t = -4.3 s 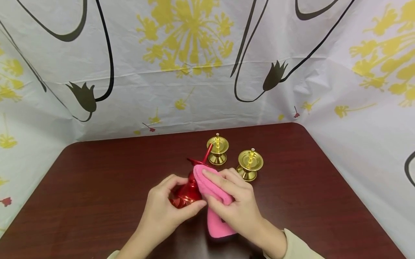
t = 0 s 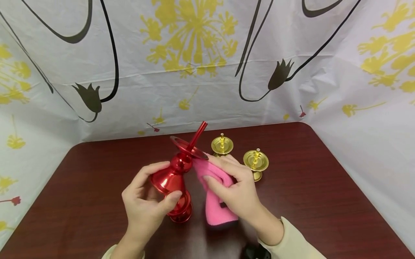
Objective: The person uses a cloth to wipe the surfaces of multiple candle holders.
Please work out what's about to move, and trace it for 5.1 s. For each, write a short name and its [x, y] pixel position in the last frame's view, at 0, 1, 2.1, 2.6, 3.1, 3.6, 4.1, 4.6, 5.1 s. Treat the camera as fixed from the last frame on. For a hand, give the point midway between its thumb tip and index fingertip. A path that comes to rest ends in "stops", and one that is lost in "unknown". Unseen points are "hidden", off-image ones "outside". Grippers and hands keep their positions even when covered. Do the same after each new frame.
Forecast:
pink cloth with black trim: [217, 191] [205, 195] [203, 201] [206, 189] [204, 201] [213, 195] [215, 195] [214, 200] [217, 196]
left hand: [178, 176] [182, 171] [176, 169] [180, 170] [178, 170] [177, 168] [181, 169] [185, 173] [190, 179]
right hand: [207, 168] [195, 169] [191, 183] [199, 169] [189, 185] [198, 183] [197, 181] [196, 188] [202, 178]

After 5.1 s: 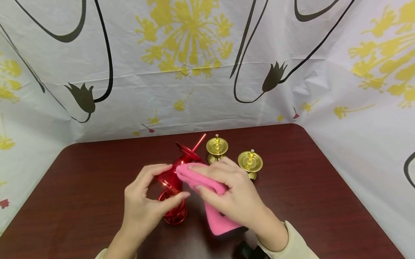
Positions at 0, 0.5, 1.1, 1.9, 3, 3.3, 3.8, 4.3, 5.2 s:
red metal candle holder: [180, 165] [186, 170] [188, 170] [189, 169] [186, 169] [186, 169] [183, 175] [185, 173] [187, 170]
pink cloth with black trim: [211, 196] [205, 199] [207, 201] [217, 200] [208, 190] [210, 190] [207, 190] [215, 190] [227, 186]
right hand: [196, 179] [192, 184] [195, 191] [206, 189] [195, 176] [204, 178] [198, 176] [206, 175] [219, 164]

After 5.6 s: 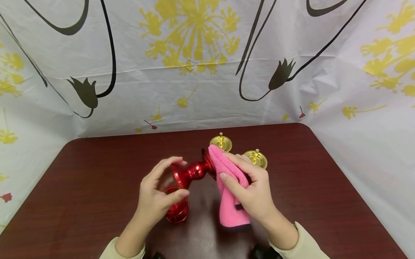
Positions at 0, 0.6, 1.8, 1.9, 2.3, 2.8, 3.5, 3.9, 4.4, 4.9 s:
red metal candle holder: [196, 171] [185, 167] [175, 159] [174, 159] [188, 164] [189, 163] [187, 166] [186, 168] [178, 164] [175, 159]
pink cloth with black trim: [230, 187] [222, 189] [202, 192] [202, 192] [204, 197] [213, 192] [219, 192] [214, 193] stops
left hand: [191, 175] [180, 171] [167, 163] [166, 164] [181, 170] [189, 174] [191, 173] [190, 168] [183, 163] [178, 162]
right hand: [224, 164] [215, 174] [197, 167] [196, 167] [197, 169] [204, 166] [209, 162] [206, 159] [201, 163] [204, 166]

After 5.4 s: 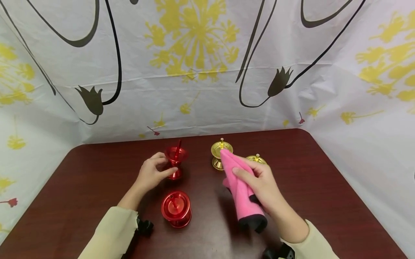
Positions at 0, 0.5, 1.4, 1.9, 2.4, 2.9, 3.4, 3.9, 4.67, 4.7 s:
pink cloth with black trim: [243, 190] [270, 176] [279, 173] [283, 171] [289, 167] [300, 162] [306, 161] [302, 163] [295, 166] [295, 166]
left hand: [178, 168] [179, 166] [176, 165] [166, 165] [150, 161] [163, 158] [209, 165] [240, 170] [251, 171] [251, 172]
right hand: [236, 162] [266, 148] [278, 144] [282, 142] [290, 139] [303, 135] [309, 134] [303, 137] [291, 140] [290, 140]

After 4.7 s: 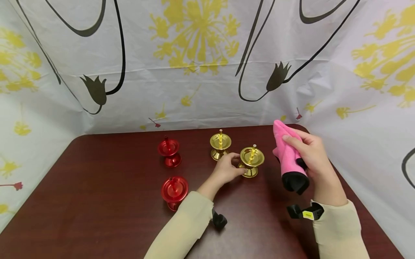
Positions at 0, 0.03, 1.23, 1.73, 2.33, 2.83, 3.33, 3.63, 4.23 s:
pink cloth with black trim: [290, 157] [289, 157] [286, 158] [279, 160] [270, 164] [269, 170] [269, 183] [269, 182] [273, 173]
gold metal candle holder: [251, 161] [251, 161] [252, 163] [250, 166] [238, 164] [231, 165] [229, 172] stops
left hand: [248, 163] [248, 163] [253, 170] [252, 170] [242, 171] [237, 171] [231, 179] [232, 180] [233, 182]
right hand: [286, 132] [286, 132] [280, 133] [273, 137] [260, 141] [256, 153] [252, 172] [252, 163] [263, 149]

